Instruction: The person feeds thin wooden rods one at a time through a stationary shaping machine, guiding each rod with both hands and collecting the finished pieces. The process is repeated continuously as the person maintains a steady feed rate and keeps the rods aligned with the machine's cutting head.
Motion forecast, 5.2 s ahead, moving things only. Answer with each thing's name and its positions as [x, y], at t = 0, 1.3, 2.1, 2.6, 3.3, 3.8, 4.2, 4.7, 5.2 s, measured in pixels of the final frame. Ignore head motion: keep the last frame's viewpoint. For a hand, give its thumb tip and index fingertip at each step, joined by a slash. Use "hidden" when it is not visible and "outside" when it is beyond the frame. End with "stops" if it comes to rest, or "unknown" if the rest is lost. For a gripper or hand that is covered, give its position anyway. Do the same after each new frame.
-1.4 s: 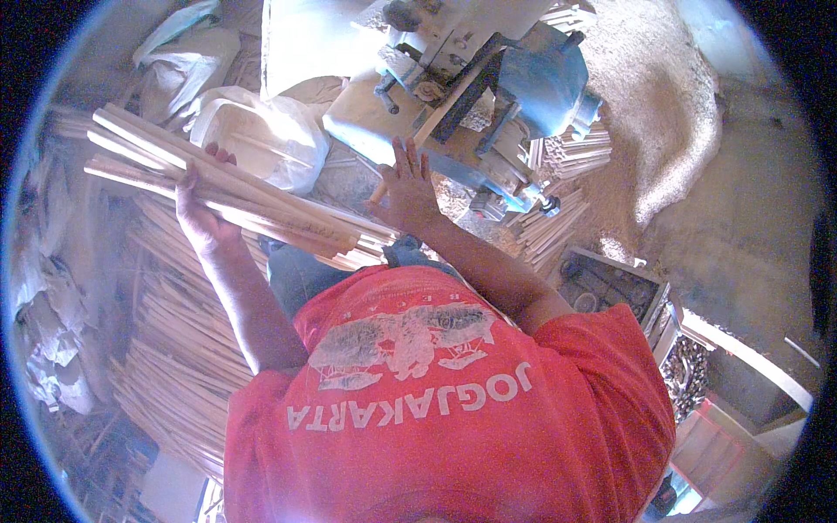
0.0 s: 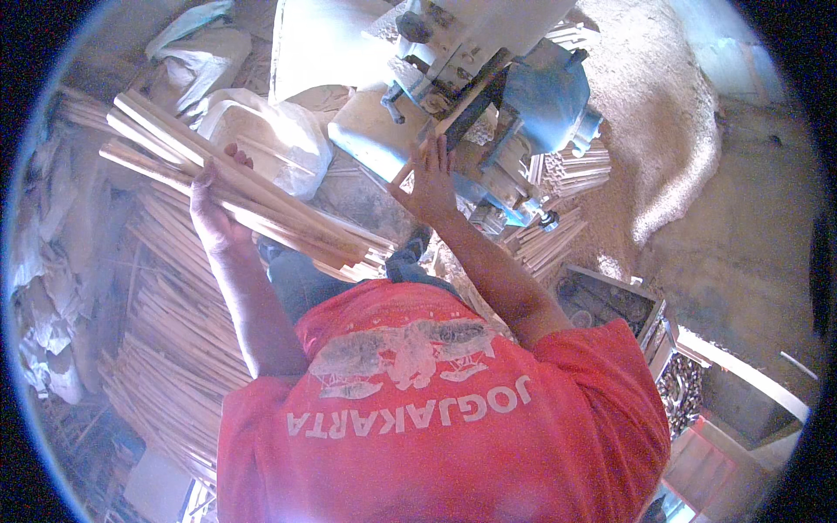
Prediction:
bundle of wooden rods: [238, 191] [231, 208] [232, 211] [238, 210] [255, 195] [260, 172] [271, 174] [243, 175] [219, 162]
thin wooden rod: [447, 123] [457, 119] [468, 108] [468, 98] [469, 94] [490, 91] stops
thin wooden rod: hidden hidden hidden hidden hidden hidden [265, 123] [453, 109] [440, 178]
left hand: [207, 164]/[220, 151] [199, 187]/[207, 168] [203, 190]/[210, 171] [208, 187]/[220, 169] [240, 173]/[253, 159] [267, 152]/[274, 139] [269, 151]/[275, 132] [224, 145]/[241, 132] [203, 133]/[220, 125]
right hand: [389, 187]/[414, 144] [409, 166]/[450, 133] [422, 152]/[450, 131] [433, 147]/[449, 128] [441, 132]/[456, 115] [328, 223]/[333, 189] [348, 203]/[353, 176] [423, 205]/[426, 220] [418, 215]/[401, 227]

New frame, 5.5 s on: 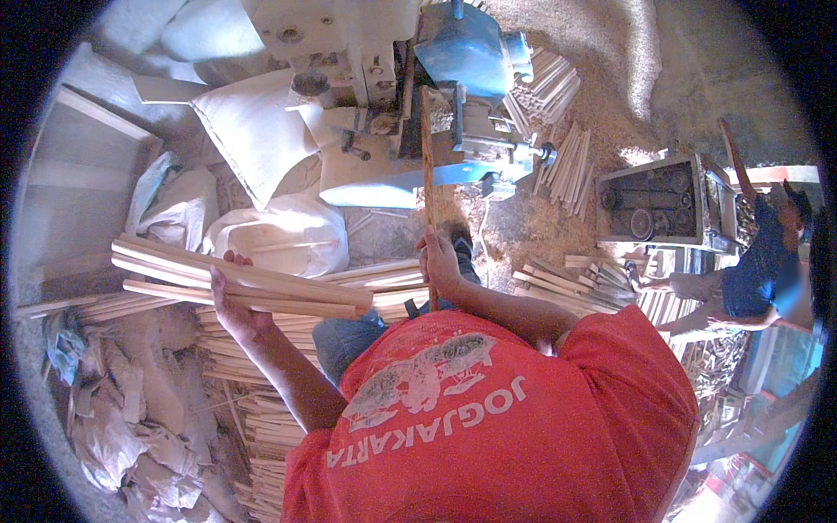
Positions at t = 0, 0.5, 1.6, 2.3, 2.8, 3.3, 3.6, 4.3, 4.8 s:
thin wooden rod: [429, 196] [424, 195] [418, 200] [417, 200] [414, 187] [412, 179] [411, 174] [408, 167] [407, 159]
right hand: [431, 229]/[420, 249] [425, 229]/[413, 246] [420, 238]/[410, 253] [418, 237]/[409, 254] [414, 227]/[405, 244] [412, 219]/[403, 235] [409, 214]/[402, 229] [406, 207]/[398, 223] [395, 171]/[394, 182]

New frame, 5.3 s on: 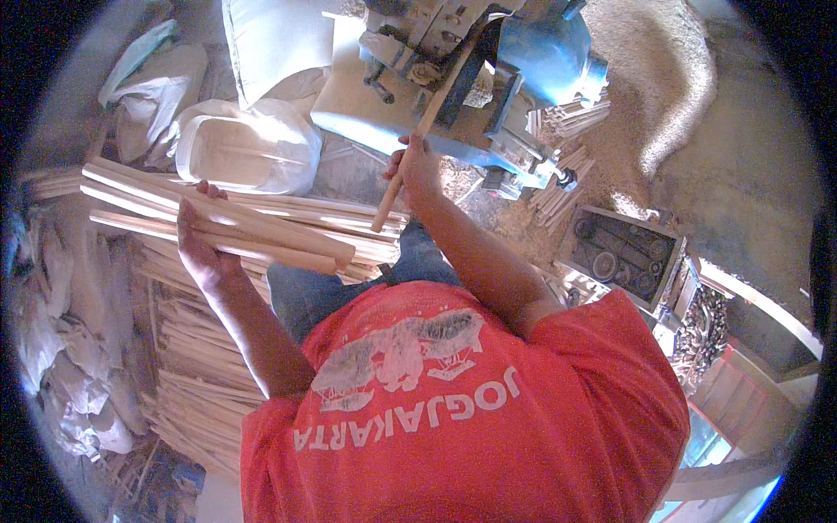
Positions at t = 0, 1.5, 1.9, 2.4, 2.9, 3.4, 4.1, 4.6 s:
bundle of wooden rods: [216, 224] [225, 291] [227, 292] [229, 294] [228, 291] stops
thin wooden rod: [426, 123] [427, 118] [429, 111] [426, 114] [431, 108] [435, 97] [442, 85] [447, 77]
left hand: [184, 202]/[199, 187] [186, 290]/[188, 266] stops
right hand: [414, 133]/[401, 143] [376, 219]/[383, 174] [380, 213]/[383, 181] [380, 204]/[384, 177] [381, 191]/[387, 162] [386, 179]/[392, 154] [392, 161]/[401, 132] [398, 155]/[420, 102]

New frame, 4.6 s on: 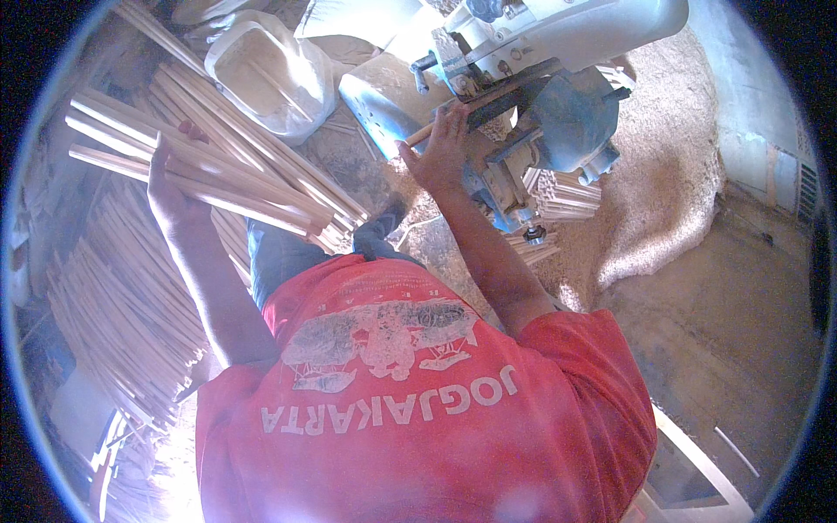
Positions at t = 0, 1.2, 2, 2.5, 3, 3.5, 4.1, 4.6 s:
bundle of wooden rods: [194, 166] [196, 164] [180, 251] [199, 179] [211, 109] [215, 99] [217, 100] [229, 117]
thin wooden rod: [479, 102] [480, 101] [479, 90] [494, 104] [487, 100] [495, 101] [487, 98] [570, 85]
left hand: [161, 141]/[174, 129] [162, 128]/[173, 117] [131, 229]/[145, 198] [171, 147]/[189, 138] [195, 72]/[207, 76] [202, 61]/[211, 67] [212, 60]/[221, 70] [236, 74]/[240, 86]
right hand: [401, 143]/[445, 110] [421, 130]/[471, 104] [428, 111]/[469, 96] [447, 134]/[489, 107] [438, 131]/[481, 108] [445, 129]/[489, 111] [439, 131]/[481, 112] [641, 123]/[629, 131]

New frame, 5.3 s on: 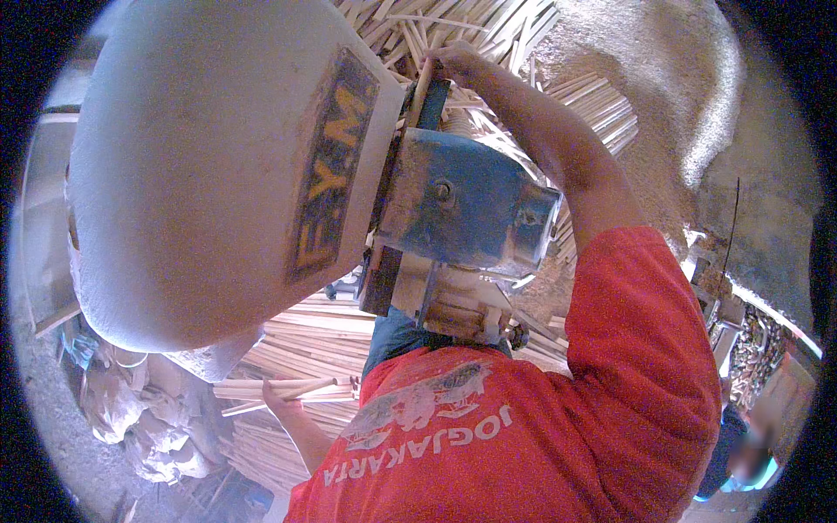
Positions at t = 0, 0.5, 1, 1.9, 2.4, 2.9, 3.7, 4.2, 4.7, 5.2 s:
thin wooden rod: [408, 127] [409, 127] [408, 126] [409, 124] [411, 117] [413, 112] [412, 109] [415, 103] [417, 100] [436, 65]
right hand: [423, 50]/[425, 57] [427, 44]/[424, 54] [427, 44]/[421, 55] [426, 40]/[421, 51] [427, 38]/[425, 47] [425, 41]/[422, 48] [420, 46]/[420, 51] [418, 44]/[418, 49] [420, 36]/[418, 46] [435, 18]/[437, 23]

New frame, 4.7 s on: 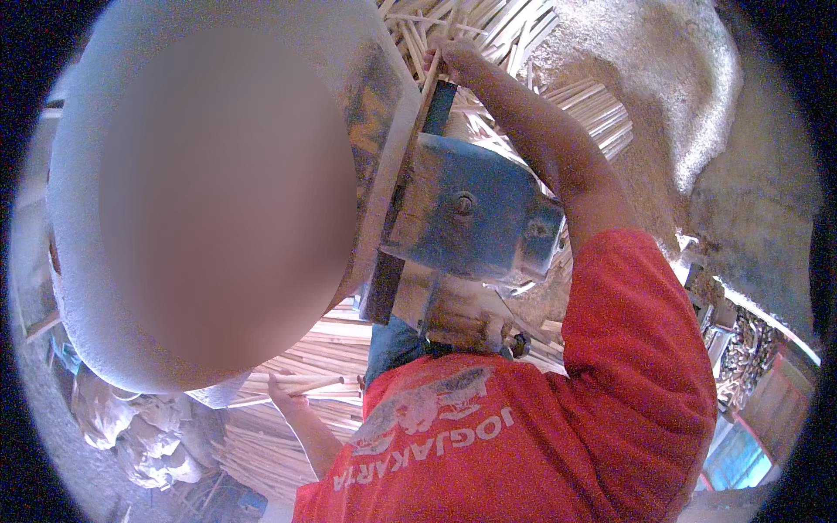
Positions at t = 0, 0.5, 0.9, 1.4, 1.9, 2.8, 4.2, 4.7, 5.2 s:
bundle of wooden rods: [293, 387] [294, 386] [293, 380] [294, 352] [301, 376] [337, 446] [263, 443] [263, 436] [263, 432]
thin wooden rod: [425, 102] [445, 68] outside hidden [720, 150] [486, 266] [385, 308] [395, 304] [392, 293]
left hand: [269, 373]/[280, 372] [268, 373]/[278, 369] [272, 367]/[281, 361] [269, 338]/[277, 333] [274, 367]/[281, 359] [318, 449]/[315, 438] [247, 448]/[247, 436] [243, 438]/[244, 425] [241, 432]/[245, 420]
right hand: [431, 40]/[428, 49] [446, 22]/[447, 27] outside unknown

